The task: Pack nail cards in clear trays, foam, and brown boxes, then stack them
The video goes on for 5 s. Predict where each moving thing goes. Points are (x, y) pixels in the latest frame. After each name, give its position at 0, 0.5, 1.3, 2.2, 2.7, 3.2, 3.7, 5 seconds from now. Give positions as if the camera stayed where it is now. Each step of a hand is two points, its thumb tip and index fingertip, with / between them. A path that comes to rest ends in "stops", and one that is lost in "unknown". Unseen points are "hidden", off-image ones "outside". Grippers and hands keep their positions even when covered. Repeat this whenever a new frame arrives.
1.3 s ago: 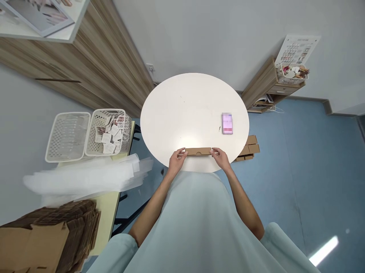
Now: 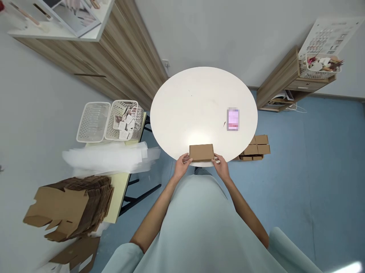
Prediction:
small brown cardboard box: (201, 152) (224, 169) (281, 160) (270, 136) (261, 136) stops
left hand: (192, 158)/(189, 153) (213, 176)/(212, 170) (275, 166)/(270, 161) (264, 140)/(263, 137) (258, 140)/(258, 139) unknown
right hand: (212, 158)/(213, 153) (237, 178)/(235, 172) (300, 168)/(292, 167) (280, 137)/(279, 140) (268, 138)/(269, 139) (284, 141)/(284, 144) (310, 142)/(305, 145) (192, 185)/(195, 181)

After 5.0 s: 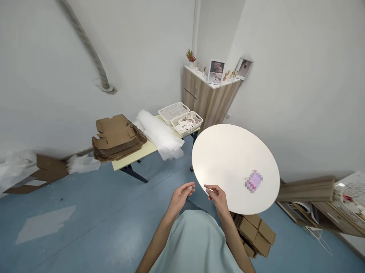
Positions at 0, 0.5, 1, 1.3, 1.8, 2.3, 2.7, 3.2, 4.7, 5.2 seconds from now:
white press-on nail card: hidden hidden hidden hidden (183, 124) (192, 123) (206, 132) (210, 133) (202, 133) (203, 134)
left hand: (193, 186)/(195, 183) (179, 144)/(180, 146) (179, 128)/(180, 128) (180, 128)/(181, 125) (182, 127)/(183, 123) (191, 117)/(197, 124) (203, 130)/(202, 135) (208, 126)/(212, 136) (200, 130)/(203, 134) (202, 133)/(204, 135)
right hand: (207, 188)/(207, 190) (192, 148)/(194, 153) (194, 133)/(195, 137) (191, 129)/(191, 133) (191, 129)/(191, 132) (194, 123)/(191, 128) (208, 132)/(205, 138) (212, 136)/(207, 141) (204, 136)/(201, 140) (202, 135)/(200, 139)

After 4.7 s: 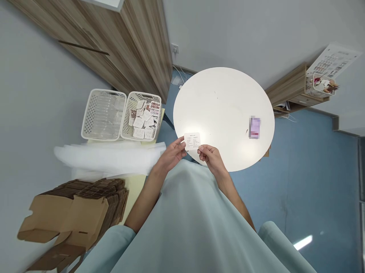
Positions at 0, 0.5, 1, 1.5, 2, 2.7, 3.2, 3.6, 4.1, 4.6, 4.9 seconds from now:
white press-on nail card: (192, 142) (191, 139) (193, 138) (195, 140) (190, 146) (183, 143) hidden hidden hidden hidden hidden
left hand: (187, 143)/(191, 137) (193, 144)/(191, 134) (189, 140)/(186, 135) (192, 141)/(188, 138) (189, 146)/(185, 144) (154, 145)/(153, 141) (108, 135)/(102, 129) (116, 128)/(118, 120) (115, 130)/(121, 125) (119, 125)/(123, 118) (119, 126)/(121, 122)
right hand: (199, 146)/(199, 153) (195, 147)/(196, 150) (200, 143)/(200, 146) (197, 147)/(201, 133) (191, 151)/(188, 135) (181, 146)/(181, 132) (152, 143)/(149, 126) (151, 143)/(149, 128) (157, 144)/(156, 129) (159, 146)/(158, 132) (160, 146)/(159, 132)

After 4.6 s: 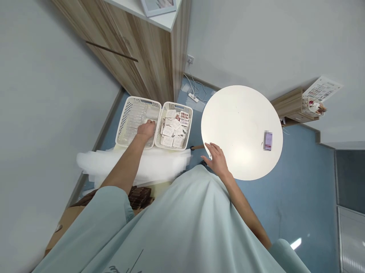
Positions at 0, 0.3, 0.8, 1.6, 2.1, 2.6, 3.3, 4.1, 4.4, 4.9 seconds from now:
white press-on nail card: hidden hidden hidden (237, 153) (237, 153) (237, 153) (237, 153) (237, 153) (237, 153) (218, 152)
clear hinged plastic tray: (149, 122) (150, 123) (165, 130) (240, 151) (246, 156) (243, 157) (243, 163) (239, 156) (235, 158) (219, 159)
left hand: (153, 132)/(154, 125) (153, 132)/(153, 128) (165, 130)/(160, 127) (243, 152)/(232, 150) (251, 159)/(241, 147) (249, 162)/(236, 149) (246, 168)/(234, 154) (240, 161)/(230, 150) (236, 159)/(227, 148) (218, 161)/(210, 153)
right hand: (203, 156)/(204, 143) (204, 155)/(204, 143) (207, 154)/(207, 141) (247, 153)/(244, 150) (253, 155)/(247, 155) (247, 167)/(245, 161) (250, 171)/(246, 165) (246, 154)/(241, 157) (243, 153)/(237, 157) (218, 154)/(218, 149)

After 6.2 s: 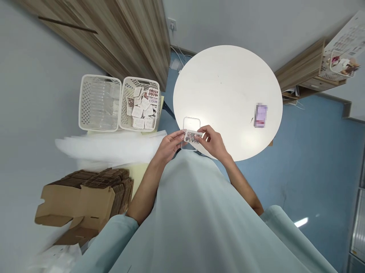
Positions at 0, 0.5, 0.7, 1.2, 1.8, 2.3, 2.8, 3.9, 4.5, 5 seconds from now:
white press-on nail card: (193, 137) (198, 140) (198, 140) (199, 143) (199, 143) (199, 140) (201, 140) (193, 134) stops
clear hinged plastic tray: (191, 133) (197, 132) (197, 132) (198, 136) (199, 138) (198, 139) (200, 139) (192, 134) stops
left hand: (186, 135)/(187, 131) (192, 133)/(193, 129) (193, 133)/(194, 129) (194, 136)/(196, 132) (194, 136)/(196, 132) (192, 130)/(196, 130) (198, 135)/(199, 129) (190, 137)/(187, 135) (185, 140)/(183, 137) (135, 152)/(127, 148)
right hand: (195, 137)/(197, 133) (199, 139)/(199, 134) (200, 139)/(198, 135) (209, 121)/(207, 126) (213, 127)/(210, 127) (207, 148)/(206, 144) (208, 146)/(206, 149) (196, 139)/(196, 143) (195, 139)/(197, 142) (165, 141)/(167, 143)

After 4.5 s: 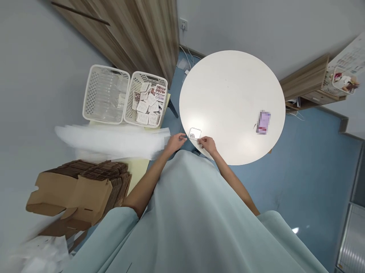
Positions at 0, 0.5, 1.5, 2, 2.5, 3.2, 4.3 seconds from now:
white foam sheet: (112, 141) (112, 141) (106, 147) (98, 149) (169, 131) (219, 133) (221, 130)
left hand: (188, 139)/(186, 136) (137, 146)/(130, 142) (114, 149)/(120, 148) (138, 158)/(141, 156) (169, 148)/(168, 142) (219, 136)/(224, 126) (208, 130)/(205, 123)
right hand: (198, 139)/(199, 143) (169, 139)/(171, 140) (141, 149)/(144, 150) (129, 141)/(139, 147) (177, 132)/(179, 125) (235, 135)/(226, 134) (234, 134)/(231, 134)

